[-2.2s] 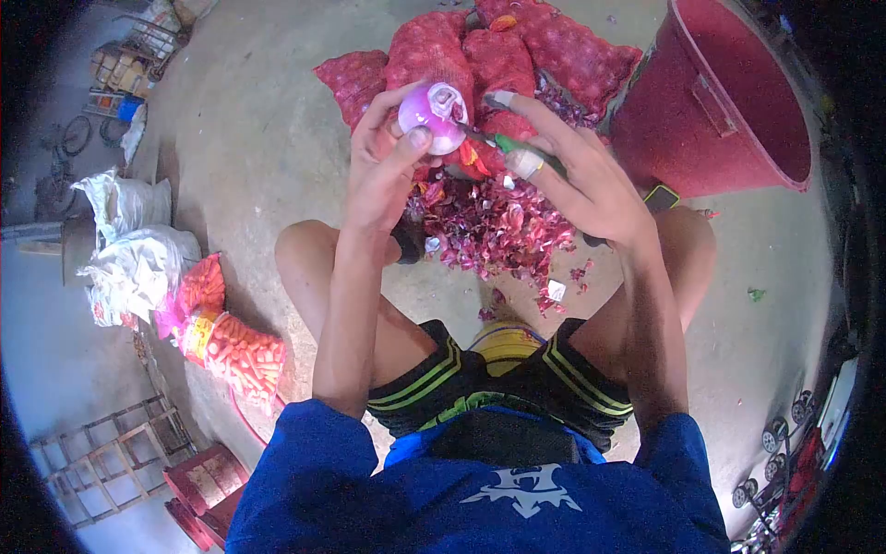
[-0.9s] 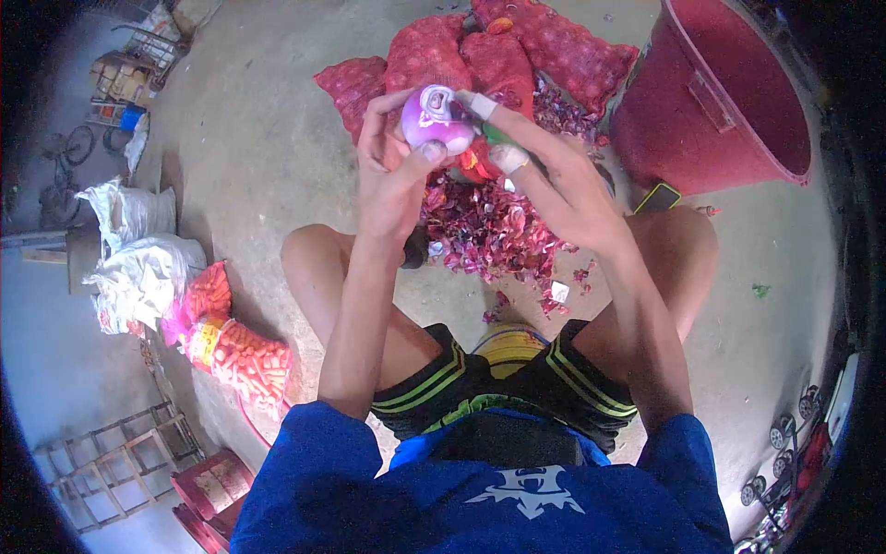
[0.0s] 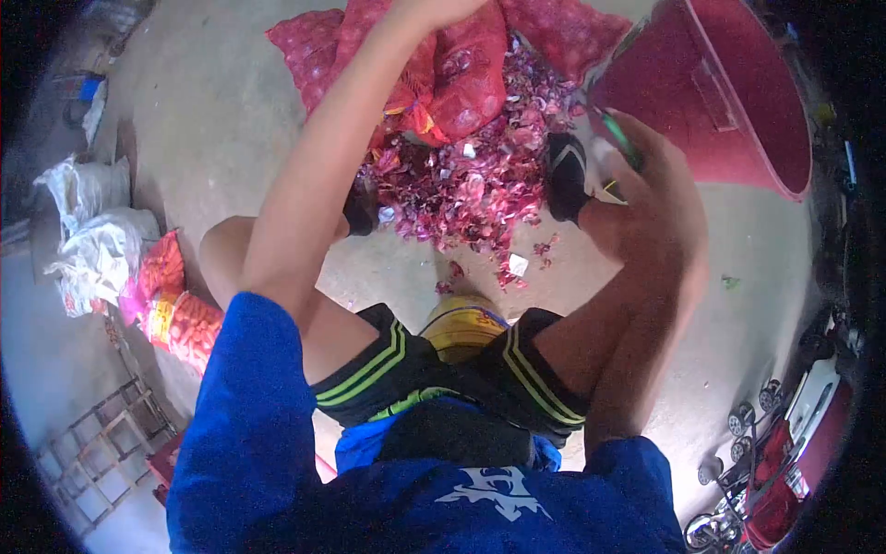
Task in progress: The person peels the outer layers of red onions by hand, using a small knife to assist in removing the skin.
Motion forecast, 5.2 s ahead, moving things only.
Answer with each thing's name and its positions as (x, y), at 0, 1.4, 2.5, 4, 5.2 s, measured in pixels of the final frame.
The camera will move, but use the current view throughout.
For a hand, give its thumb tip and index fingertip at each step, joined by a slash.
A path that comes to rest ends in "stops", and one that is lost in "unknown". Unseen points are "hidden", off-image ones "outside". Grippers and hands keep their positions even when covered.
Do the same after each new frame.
small green-handled knife: (613, 130) (615, 122) (624, 125) (511, 55) (448, 98)
left hand: outside (480, 103)/(463, 69) (468, 78)/(464, 57) (403, 97)/(383, 35) (416, 116)/(379, 32)
right hand: (603, 150)/(604, 123) (610, 134)/(615, 105) (620, 130)/(629, 114) (508, 85)/(499, 45) (462, 125)/(447, 42)

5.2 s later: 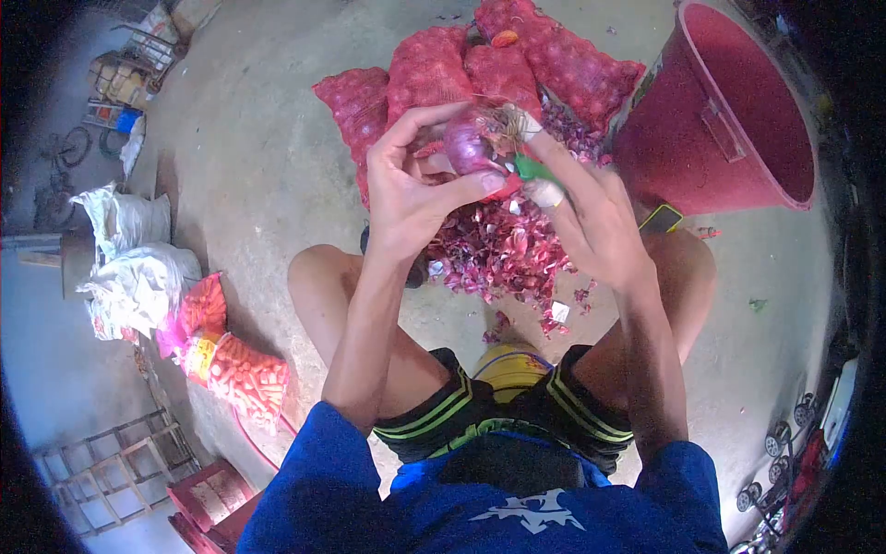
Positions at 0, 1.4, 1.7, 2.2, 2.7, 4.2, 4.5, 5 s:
red onion: (475, 143) (451, 137) (429, 123) (413, 122) (431, 128) (391, 126) (454, 132) (445, 147)
small green-handled knife: (525, 166) (559, 116) (553, 110) (525, 128) (480, 135) (533, 150) (518, 160) (547, 123)
left hand: (503, 181)/(466, 107) (443, 173)/(434, 84) (441, 154)/(420, 85) (451, 146)/(387, 86) (476, 146)/(405, 96) (406, 145)/(373, 94) (475, 164)/(432, 98) (457, 182)/(422, 101)
right hand: (535, 188)/(523, 121) (561, 133)/(546, 92) (560, 135)/(549, 96) (539, 151)/(532, 104) (486, 155)/(475, 100) (549, 176)/(543, 116) (525, 183)/(532, 96) (556, 143)/(560, 94)

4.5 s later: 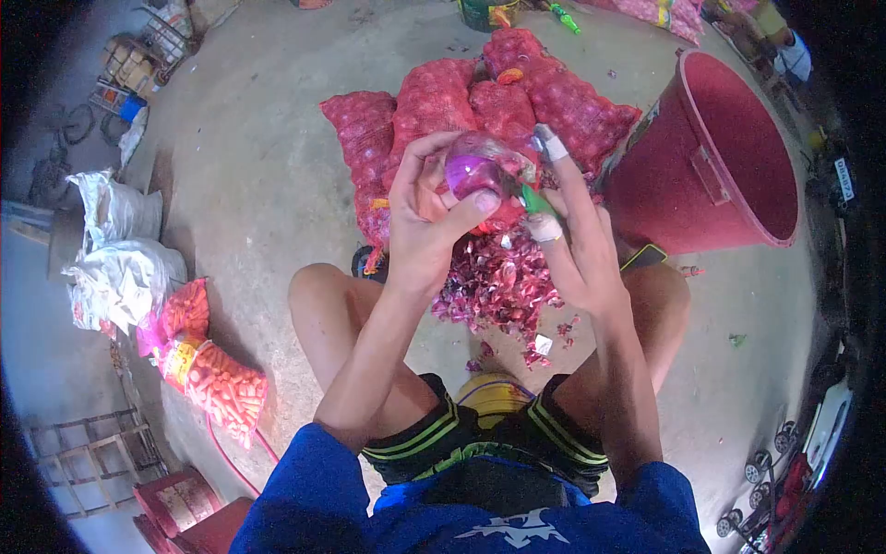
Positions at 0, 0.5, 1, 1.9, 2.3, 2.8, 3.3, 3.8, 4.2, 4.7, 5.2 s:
red onion: (476, 168) (468, 180) (454, 169) (472, 177) (484, 194) (471, 186) (499, 203) (513, 206) (557, 240) (530, 319) (481, 328)
small green-handled knife: (530, 198) (555, 166) (521, 203) (532, 191) (539, 179) (521, 205) (536, 186) (583, 167) (616, 168) (628, 192) (615, 189)
left hand: (494, 198)/(458, 133) (477, 214)/(450, 135) (477, 202)/(429, 136) (490, 210)/(458, 140) (497, 225)/(478, 147) (481, 210)/(468, 149) (505, 220)/(500, 176) (515, 218)/(513, 188) (563, 247)/(556, 223) (541, 342)/(530, 286) (493, 335)/(503, 314)
right hand: (535, 220)/(548, 141) (563, 184)/(568, 139) (529, 226)/(536, 149) (542, 212)/(536, 153) (545, 204)/(527, 153) (532, 227)/(516, 167) (546, 206)/(535, 156) (575, 192)/(581, 145) (607, 183)/(607, 153) (620, 195)/(617, 172) (605, 194)/(613, 170)

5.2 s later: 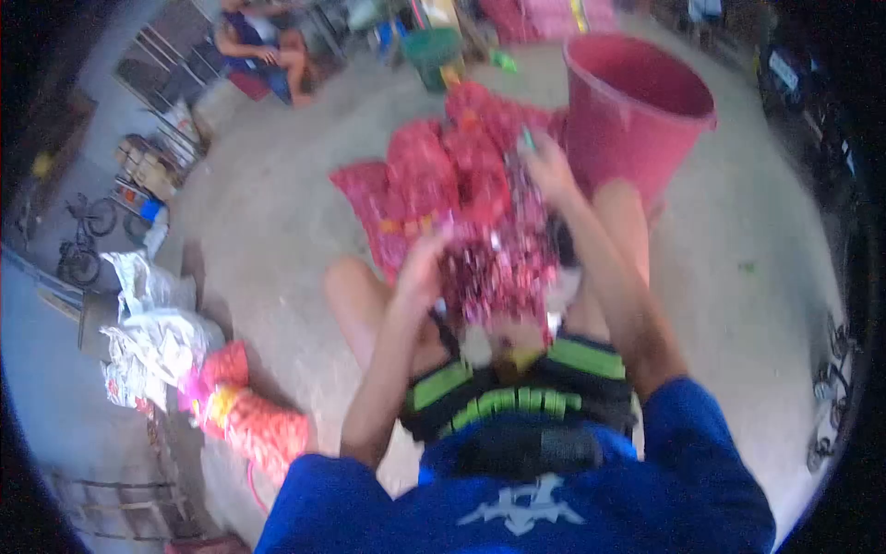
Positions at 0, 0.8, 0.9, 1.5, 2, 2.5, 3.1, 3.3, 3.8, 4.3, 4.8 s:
red onion: (450, 231) (442, 140) (441, 144) (431, 145) (445, 146) (436, 151) (434, 147) (427, 145) (428, 148) (434, 149) (442, 152)
small green-handled knife: (527, 140) (468, 146) (465, 145) (467, 151) (470, 138) (463, 150) (480, 146) (476, 154) (468, 159) (471, 152) (465, 148)
left hand: (457, 228)/(465, 222) (450, 148)/(436, 128) (446, 151)/(438, 135) (438, 156)/(425, 135) (456, 159)/(434, 133) (440, 153)/(435, 140) (441, 153)/(426, 132) (447, 151)/(416, 129) (449, 161)/(418, 131) (454, 161)/(425, 131) (465, 167)/(437, 132)
right hand: (518, 142)/(525, 131) (477, 153)/(461, 126) (474, 155)/(458, 135) (477, 161)/(468, 131) (479, 148)/(475, 121) (476, 161)/(458, 129) (491, 155)/(484, 134) (484, 162)/(477, 131) (479, 172)/(468, 130) (479, 163)/(472, 124) (474, 156)/(458, 129)

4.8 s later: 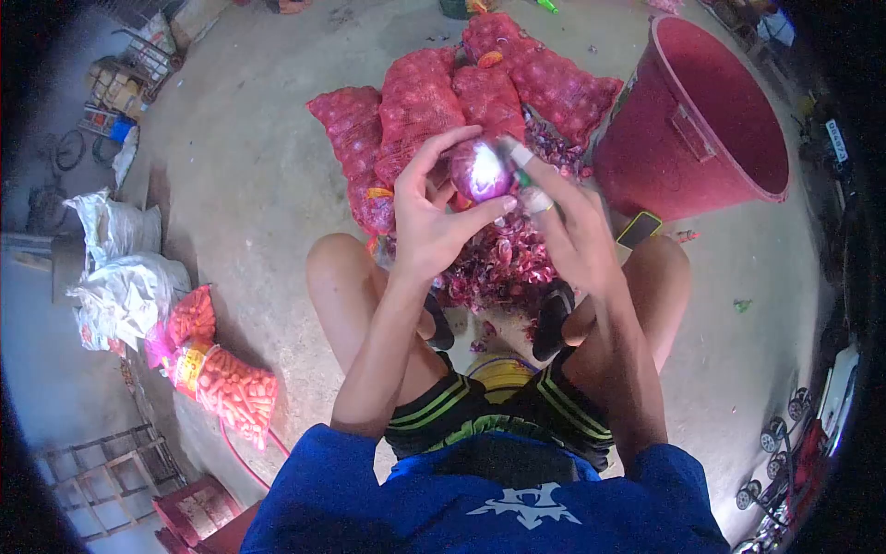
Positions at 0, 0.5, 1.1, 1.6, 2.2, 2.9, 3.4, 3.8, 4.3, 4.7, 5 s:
red onion: (482, 169) (466, 159) (475, 167) (454, 150) (460, 152) (449, 152) (455, 154) (466, 156) (474, 160) (467, 160) (462, 162)
small green-handled knife: (522, 177) (521, 185) (535, 150) (512, 185) (546, 147) (502, 175) (499, 188) (525, 154) (542, 144) (530, 177) (513, 188)
left hand: (513, 208)/(478, 130) (494, 196)/(454, 120) (498, 208)/(462, 125) (478, 181)/(437, 121) (466, 182)/(445, 124) (479, 183)/(424, 128) (479, 184)/(423, 131) (494, 190)/(439, 129) (481, 184)/(466, 129) (494, 190)/(450, 122) (486, 187)/(451, 126)
right hand: (533, 194)/(518, 141) (538, 205)/(531, 144) (538, 168)/(532, 123) (522, 200)/(517, 136) (543, 169)/(538, 128) (511, 198)/(517, 133) (511, 209)/(509, 141) (524, 175)/(514, 133) (543, 163)/(538, 129) (539, 199)/(538, 140) (527, 214)/(525, 145)

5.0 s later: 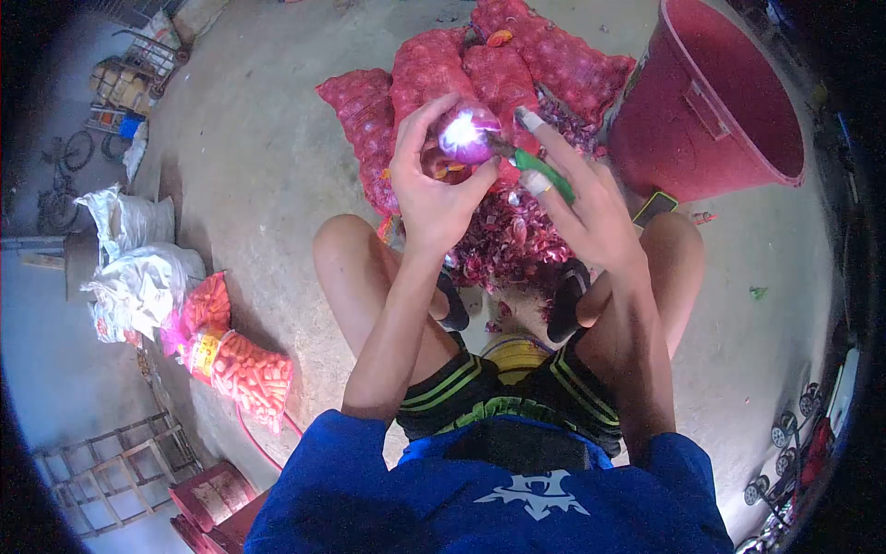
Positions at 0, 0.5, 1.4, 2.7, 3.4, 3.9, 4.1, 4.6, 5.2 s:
red onion: (469, 134) (468, 142) (475, 145) (482, 132) (491, 139) (482, 133) (479, 132) (490, 142) (497, 140)
small green-handled knife: (522, 159) (517, 153) (512, 152) (577, 130) (559, 127) (533, 150) (530, 152) (544, 159) (570, 125)
left hand: (495, 159)/(456, 98) (483, 161)/(458, 105) (505, 176)/(468, 110) (482, 149)/(467, 99) (487, 149)/(482, 108) (476, 143)/(471, 105) (479, 145)/(466, 103) (485, 148)/(486, 112) (473, 157)/(489, 107)
right hand: (537, 185)/(533, 115) (533, 171)/(524, 129) (533, 177)/(511, 124) (583, 151)/(579, 103) (560, 148)/(557, 105) (545, 176)/(543, 118) (541, 175)/(541, 118) (556, 175)/(547, 120) (574, 151)/(563, 105)

